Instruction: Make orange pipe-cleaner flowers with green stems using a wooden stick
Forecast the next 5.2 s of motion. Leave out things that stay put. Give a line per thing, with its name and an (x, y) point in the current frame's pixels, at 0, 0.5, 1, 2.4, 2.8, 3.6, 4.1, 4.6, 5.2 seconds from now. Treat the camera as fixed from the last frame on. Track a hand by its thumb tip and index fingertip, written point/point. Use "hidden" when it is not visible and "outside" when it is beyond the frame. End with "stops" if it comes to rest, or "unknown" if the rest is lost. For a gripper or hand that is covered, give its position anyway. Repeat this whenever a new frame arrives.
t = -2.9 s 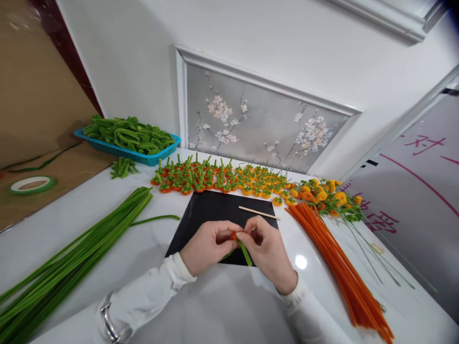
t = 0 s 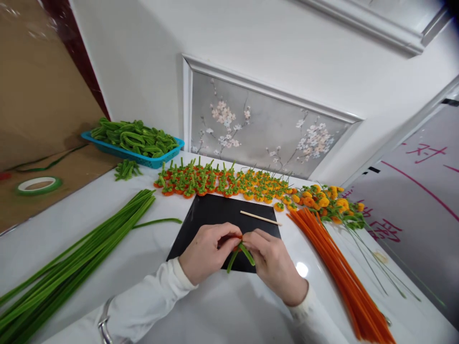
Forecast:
left hand: (237, 239)/(245, 242) (242, 237)/(245, 237) (247, 237)/(246, 238) (245, 239)/(239, 238) (243, 239)/(239, 239) (246, 244)/(242, 242) (245, 234)/(236, 236) (238, 236)/(243, 238) (242, 233)/(232, 234)
right hand: (248, 242)/(240, 249) (259, 233)/(250, 232) (253, 238)/(243, 238) (250, 238)/(242, 242) (252, 242)/(244, 245) (251, 244)/(243, 242) (245, 241)/(246, 243) (242, 247)/(245, 243) (242, 243)/(242, 239)

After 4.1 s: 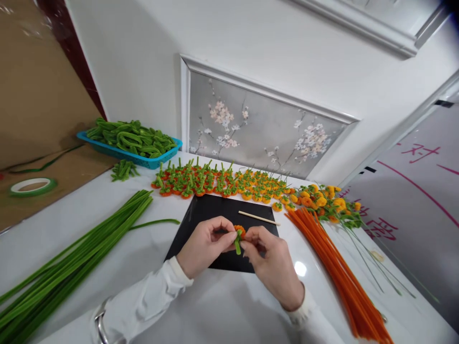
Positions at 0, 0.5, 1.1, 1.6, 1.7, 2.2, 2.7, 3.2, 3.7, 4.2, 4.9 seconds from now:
orange pipe-cleaner flower with green stem: (238, 236) (236, 241) (234, 240) (238, 241) (238, 241) (235, 241) (236, 253) (234, 253) (239, 241) (238, 238) (238, 245)
left hand: (243, 234)/(234, 236) (237, 236)/(241, 239) (240, 234)/(231, 235) (232, 237)/(234, 244) (232, 237)/(235, 245) (238, 235)/(232, 240) (245, 243)/(234, 245) (241, 242)/(233, 244) (237, 238)/(236, 245) (241, 229)/(234, 234) (239, 238)/(236, 242)
right hand: (244, 242)/(244, 243) (241, 247)/(244, 244) (240, 243)/(241, 239) (244, 243)/(240, 247) (243, 241)/(243, 248) (240, 241)/(239, 246) (241, 247)/(240, 252) (251, 245)/(241, 252) (246, 244)/(240, 251) (253, 238)/(248, 242) (249, 247)/(237, 247)

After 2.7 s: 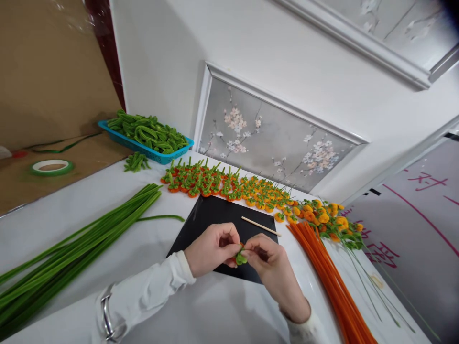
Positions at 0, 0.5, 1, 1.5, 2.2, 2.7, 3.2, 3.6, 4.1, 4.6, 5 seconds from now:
orange pipe-cleaner flower with green stem: (240, 256) (239, 255) (245, 244) (246, 241) (243, 248) (243, 247) (244, 240) (245, 240) (249, 242) (248, 246) (243, 233)
left hand: (250, 247)/(239, 248) (247, 245)/(239, 247) (244, 241)/(242, 248) (249, 232)/(241, 236) (245, 242)/(242, 245) (237, 244)/(241, 246) (238, 236)/(239, 236) (242, 236)/(241, 237) (249, 247)/(248, 240) (246, 246)/(254, 244) (245, 245)/(251, 228)
right hand: (245, 251)/(244, 256) (256, 250)/(245, 255) (251, 249)/(244, 254) (259, 243)/(253, 247) (253, 251)/(242, 250) (252, 246)/(245, 252) (250, 247)/(248, 256) (254, 249)/(246, 251) (259, 242)/(255, 244) (258, 247)/(254, 251) (265, 239)/(259, 229)

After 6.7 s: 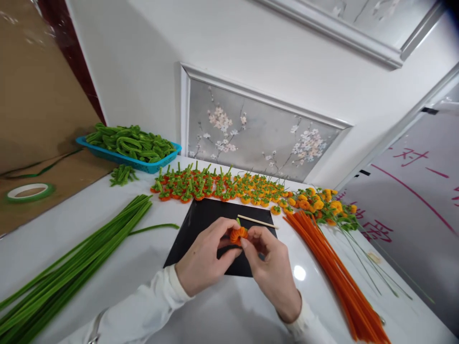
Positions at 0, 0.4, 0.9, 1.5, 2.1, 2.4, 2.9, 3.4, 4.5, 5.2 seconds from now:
left hand: (236, 247)/(243, 233) (234, 236)/(243, 234) (235, 238)/(245, 237) (235, 240)/(252, 237) (235, 240)/(246, 226) (237, 244)/(251, 232) (239, 248)/(253, 230) (239, 246)/(250, 232) (245, 255)/(254, 232) (241, 244)/(240, 222)
right hand: (244, 241)/(244, 240) (245, 245)/(239, 239) (246, 245)/(242, 243) (246, 243)/(242, 239) (247, 246)/(245, 227) (248, 246)/(241, 232) (249, 247)/(245, 233) (249, 249)/(242, 233) (248, 253)/(253, 220) (248, 239)/(246, 240)

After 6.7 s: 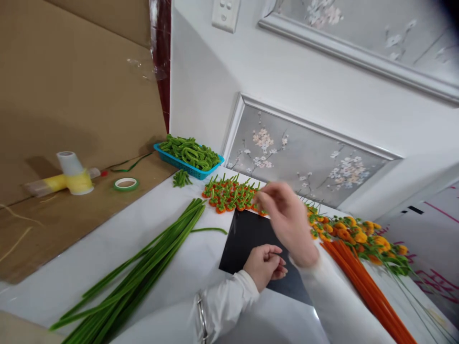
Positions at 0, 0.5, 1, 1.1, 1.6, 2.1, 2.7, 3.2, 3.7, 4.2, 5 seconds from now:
orange pipe cleaner: hidden hidden hidden hidden hidden hidden (295, 238) (244, 281) (254, 276) (250, 275) (244, 273)
orange pipe cleaner: hidden hidden hidden hidden hidden hidden (306, 232) (333, 278) (336, 293) (332, 291) (331, 271)
left hand: (291, 255)/(283, 257) (298, 254)/(293, 249) (296, 249)/(293, 242) (295, 248)/(292, 241) (296, 250)/(291, 245) (298, 255)/(293, 249) (292, 243)/(291, 239) (281, 231)/(277, 231) (285, 234)/(280, 237) (283, 232)/(277, 241) (280, 231)/(277, 241)

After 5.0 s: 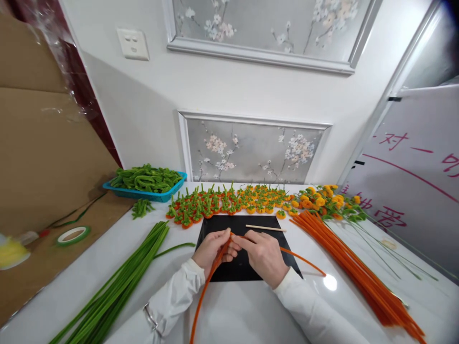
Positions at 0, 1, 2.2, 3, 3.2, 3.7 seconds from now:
orange pipe cleaner: (205, 287) (200, 299) (201, 299) (197, 295) (194, 294) (232, 247)
orange pipe cleaner: (285, 250) (275, 282) (275, 268) (287, 247) (291, 245) (293, 261)
left hand: (235, 231)/(236, 241) (244, 243)/(240, 254) (245, 243)/(244, 247) (241, 246)/(238, 253) (241, 249)/(239, 256) (240, 246)/(243, 250)
right hand: (247, 241)/(231, 236) (244, 243)/(236, 241) (246, 248)/(242, 245) (246, 246)/(235, 243) (245, 246)/(239, 248) (247, 241)/(244, 249)

